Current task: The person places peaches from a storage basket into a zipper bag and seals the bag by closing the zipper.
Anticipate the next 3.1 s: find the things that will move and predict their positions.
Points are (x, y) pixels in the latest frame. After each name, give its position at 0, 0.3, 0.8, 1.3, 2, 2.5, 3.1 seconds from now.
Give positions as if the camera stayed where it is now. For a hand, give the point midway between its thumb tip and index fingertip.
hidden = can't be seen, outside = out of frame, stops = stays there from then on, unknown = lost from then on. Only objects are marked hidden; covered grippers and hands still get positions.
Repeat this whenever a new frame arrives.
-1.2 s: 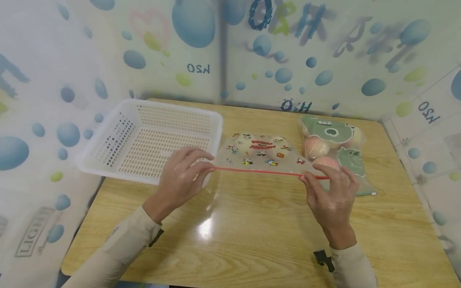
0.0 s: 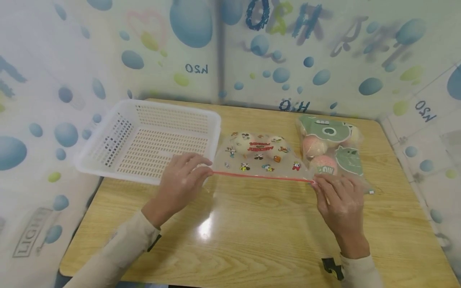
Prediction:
clear Mickey zipper bag with peaches: (261, 155) (261, 164) (259, 176) (258, 179) (260, 158) (258, 146) (258, 146)
left hand: (207, 172) (210, 194) (220, 213) (243, 217) (243, 189) (243, 174) (250, 184)
right hand: (312, 181) (308, 198) (294, 214) (264, 202) (264, 176) (262, 163) (264, 173)

